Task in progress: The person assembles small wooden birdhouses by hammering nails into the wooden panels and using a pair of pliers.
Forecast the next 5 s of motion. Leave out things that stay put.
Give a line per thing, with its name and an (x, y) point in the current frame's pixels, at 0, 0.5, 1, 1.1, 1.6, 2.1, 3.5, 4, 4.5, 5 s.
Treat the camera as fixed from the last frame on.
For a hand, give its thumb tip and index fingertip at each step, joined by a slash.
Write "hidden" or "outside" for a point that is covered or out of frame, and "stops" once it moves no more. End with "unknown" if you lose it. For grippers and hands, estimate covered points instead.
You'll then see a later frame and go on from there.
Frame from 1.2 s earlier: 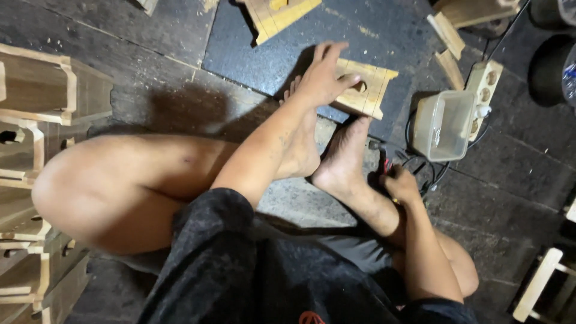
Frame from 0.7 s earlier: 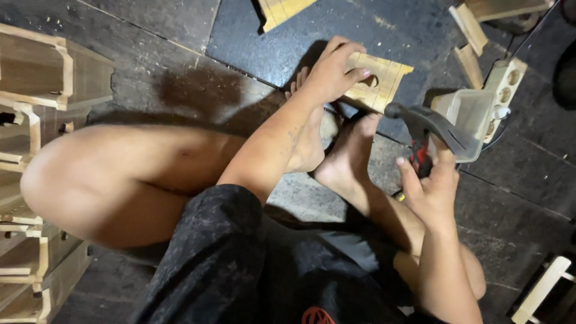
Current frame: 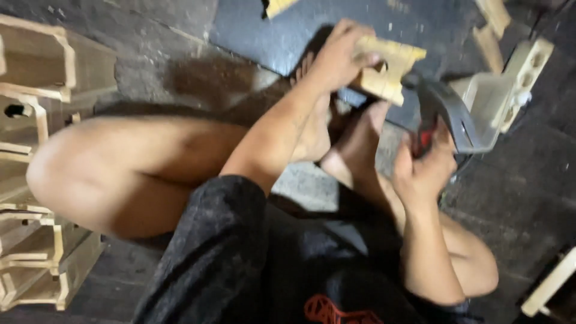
wooden birdhouse body with a hole: (385, 69) (383, 68) (383, 68) (388, 63) (383, 64) (384, 46) (399, 90) (407, 88) (375, 61) (379, 72)
claw hammer with red and black handle: (432, 126) (427, 125) (409, 118) (394, 119) (401, 112) (405, 107) (409, 166) stops
small bunch of nails: hidden hidden hidden hidden hidden hidden hidden (463, 117) (456, 138) (424, 128)
left hand: (377, 56)/(374, 32) (374, 58)/(369, 32) (375, 62)/(371, 36) (382, 69)/(374, 34) (374, 55)/(370, 32) (373, 41)/(364, 8) (389, 69)/(397, 17) (379, 90)/(392, 16) (406, 79)/(370, 9) (371, 72)/(348, 44)
right hand: (408, 137)/(440, 114) (401, 138)/(436, 118) (389, 133)/(414, 107) (379, 126)/(394, 103) (385, 130)/(403, 108) (385, 116)/(400, 108) (446, 116)/(440, 113) (468, 122)/(472, 107) (449, 140)/(459, 134) (420, 125)/(422, 120)

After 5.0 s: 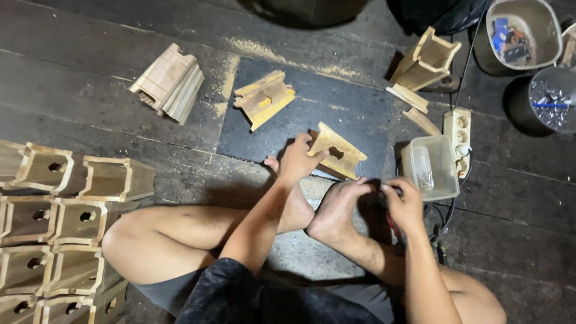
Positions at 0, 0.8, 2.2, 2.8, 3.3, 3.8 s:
claw hammer with red and black handle: (392, 225) hidden (371, 194) (370, 200) (371, 197) (357, 196)
left hand: (328, 154)/(311, 139) (332, 156)/(324, 145) stops
right hand: (385, 186)/(385, 181) (344, 173)/(346, 160) (354, 206)/(370, 191) (361, 211)/(367, 212) (357, 204)/(363, 203) (347, 207)/(352, 206)

